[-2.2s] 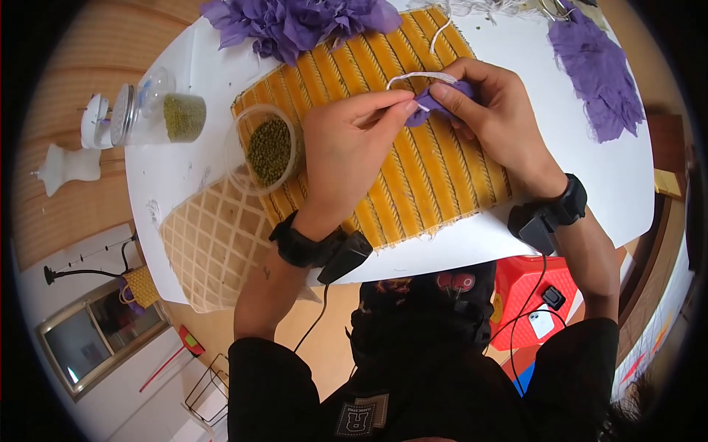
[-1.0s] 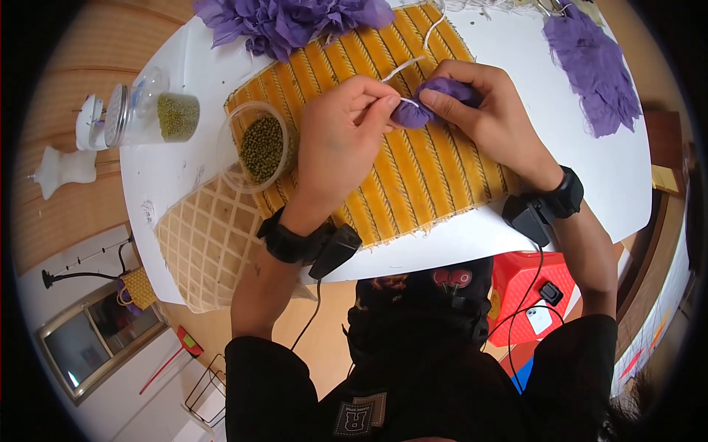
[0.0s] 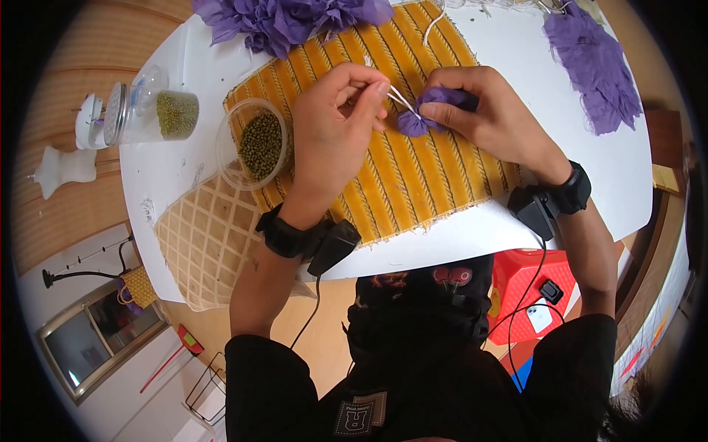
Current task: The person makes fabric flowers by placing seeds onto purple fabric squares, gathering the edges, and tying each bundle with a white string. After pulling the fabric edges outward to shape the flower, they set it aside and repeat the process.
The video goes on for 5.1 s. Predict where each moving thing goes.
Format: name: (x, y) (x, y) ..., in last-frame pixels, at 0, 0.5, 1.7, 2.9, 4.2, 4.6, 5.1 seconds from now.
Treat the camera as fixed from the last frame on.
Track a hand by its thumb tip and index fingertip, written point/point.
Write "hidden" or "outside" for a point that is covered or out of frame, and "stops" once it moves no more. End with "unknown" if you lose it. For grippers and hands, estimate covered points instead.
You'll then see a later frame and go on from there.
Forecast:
purple fabric bundle: (426, 112) (420, 78) (419, 137) (399, 98) (412, 136) (409, 137) (404, 126)
white string: (399, 98) (405, 94) (405, 98) (407, 110) (395, 83) (394, 82) (420, 107)
left hand: (387, 88)/(387, 80) (388, 87)/(394, 84) (406, 108)/(405, 91) (392, 98)/(383, 91) (407, 118)/(410, 109) (408, 119)/(411, 102) (384, 115)/(386, 105)
right hand: (426, 113)/(429, 106) (443, 65)/(442, 43) (422, 103)/(414, 109) (426, 113)/(418, 116) (420, 115)/(417, 115) (414, 120)/(411, 122) (429, 112)/(414, 118)

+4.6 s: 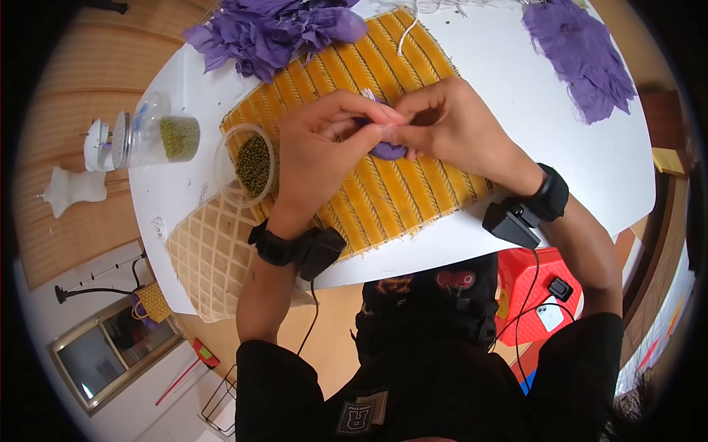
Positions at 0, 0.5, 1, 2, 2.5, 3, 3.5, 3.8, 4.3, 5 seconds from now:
purple fabric bundle: (387, 148) (385, 137) (387, 116) (382, 138) (376, 135) (384, 143) stops
white string: (368, 96) (398, 117) (407, 113) (393, 121) (386, 127) (393, 119) (394, 122) (403, 108) (398, 107) (394, 104)
left hand: (384, 130)/(384, 114) (365, 129)/(367, 119) (386, 139)/(386, 136) (377, 127)/(376, 123) (358, 112)/(354, 115) (380, 126)/(373, 117) (384, 132)/(377, 127) (385, 128)/(378, 125) (378, 130)/(378, 126) (371, 129)/(372, 116)
right hand: (392, 131)/(390, 133) (406, 121)/(393, 128) (420, 121)/(396, 128) (418, 125)/(392, 123) (418, 126)/(389, 125) (408, 123)/(392, 128) (397, 120)/(388, 123) (391, 119)/(385, 120) (388, 120)/(372, 113) (389, 119)/(378, 112)

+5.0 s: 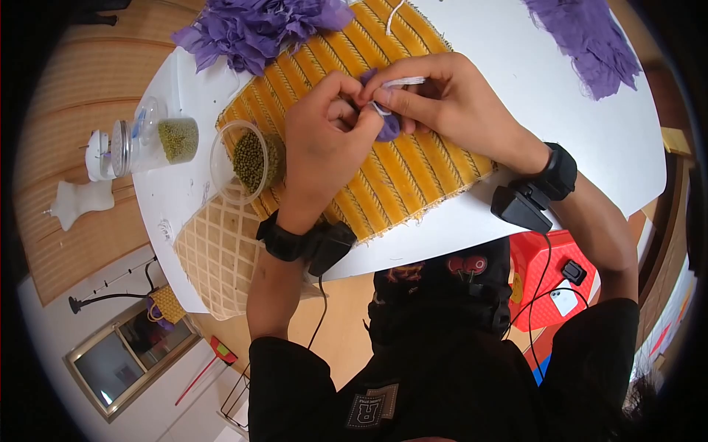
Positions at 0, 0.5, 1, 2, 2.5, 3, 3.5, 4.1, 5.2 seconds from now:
purple fabric bundle: (387, 125) (386, 121) (384, 116) (383, 118) (381, 117) (385, 107) (369, 73) (374, 79) hidden
white string: (389, 86) (381, 104) (381, 100) (377, 93) (372, 94) (378, 90) (384, 81) (389, 83) hidden
left hand: (368, 114)/(368, 100) (373, 111)/(372, 101) (372, 107)/(374, 98) (371, 108)/(368, 99) (366, 104)/(371, 95) (375, 109)/(368, 101) (366, 112)/(355, 114) (376, 122)/(365, 122) outside
right hand: (385, 101)/(373, 95) (397, 94)/(383, 87) (397, 84)/(392, 87) (392, 100)/(385, 94) (395, 95)/(383, 93) (400, 81)/(390, 82) (414, 57)/(398, 65) (411, 52)/(399, 56) (419, 35)/(411, 39)

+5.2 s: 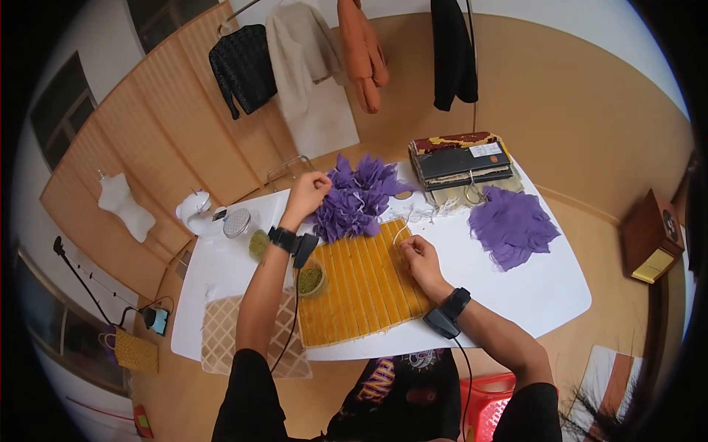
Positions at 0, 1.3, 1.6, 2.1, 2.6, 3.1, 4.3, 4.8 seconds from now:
purple fabric square: hidden hidden (503, 214) (478, 193) (396, 255) (380, 268) (353, 256) (344, 268)
left hand: (331, 189)/(331, 188) (384, 267)/(386, 271) (382, 265)/(385, 269) (385, 266)/(387, 269) (345, 237)/(376, 242) (372, 253)/(377, 257) (348, 241)/(370, 239) (371, 266)/(374, 255)
right hand: (403, 245)/(400, 247) (470, 220)/(476, 213) (485, 214)/(491, 212) (485, 186)/(485, 187) (403, 223)/(393, 228) (398, 242)/(396, 239) (357, 259)/(336, 246) (360, 253)/(350, 248)

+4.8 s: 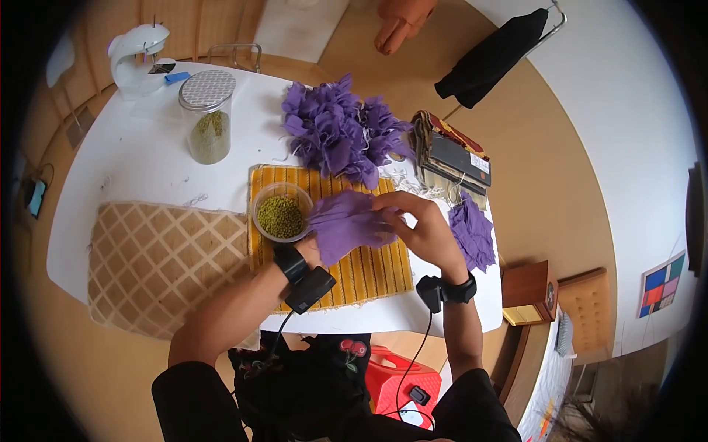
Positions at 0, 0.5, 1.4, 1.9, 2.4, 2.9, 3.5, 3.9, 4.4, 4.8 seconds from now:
purple fabric square: (350, 223) (346, 227) (366, 202) (379, 204) (344, 231) (340, 224) (349, 228) (342, 231) stops
pinch of green mung beans: hidden hidden hidden hidden hidden (284, 208) (353, 180) (349, 208) (350, 228) (353, 226)
left hand: (389, 236)/(387, 221) (342, 186)/(372, 198) (288, 212)/(274, 207) (340, 252)/(345, 228) (355, 259)/(359, 219) (348, 262)/(355, 209) (366, 212)/(381, 210) (363, 214)/(372, 202) (360, 222)/(365, 203) (351, 211)/(362, 201)
right hand: (389, 218)/(378, 205) (370, 231)/(361, 219) (281, 234)/(265, 223) (290, 236)/(271, 227) (286, 230)/(275, 219) (285, 223)/(280, 218) (347, 203)/(343, 201) (354, 213)/(348, 210) (362, 215)/(353, 214) (359, 208)/(351, 209)

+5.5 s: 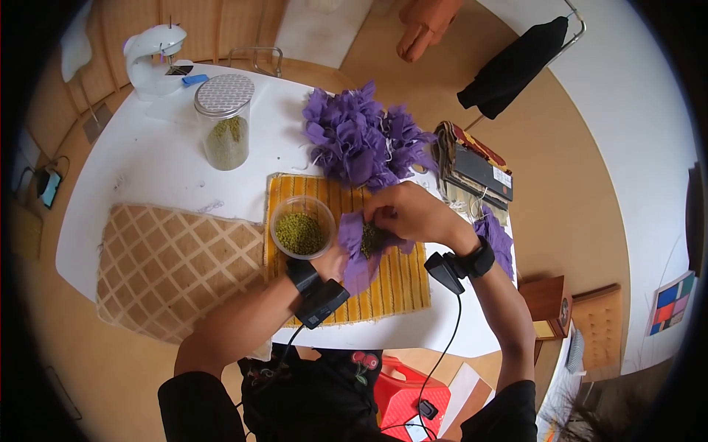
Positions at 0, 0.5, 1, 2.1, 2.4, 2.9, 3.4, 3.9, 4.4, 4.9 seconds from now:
purple fabric square: (363, 245) (388, 221) (362, 245) (373, 229) (384, 233) (376, 237) (402, 228) (396, 231) (397, 234) (413, 223)
left hand: (369, 220)/(383, 215) (379, 220)/(393, 219) (378, 213)/(393, 215) (369, 209)/(388, 217) (375, 220)/(384, 229) (379, 224)/(379, 232) (393, 215)/(406, 226) (404, 242)/(405, 240) (409, 238)/(399, 252) (404, 219)/(391, 247)
right hand: (380, 219)/(370, 216) (300, 240)/(292, 233) (387, 225)/(381, 221) (400, 234)/(401, 218) (401, 231)/(400, 208) (396, 243)/(394, 226) (421, 226)/(419, 212) (417, 224)/(415, 219) (409, 231)/(409, 224) (429, 209)/(427, 198)

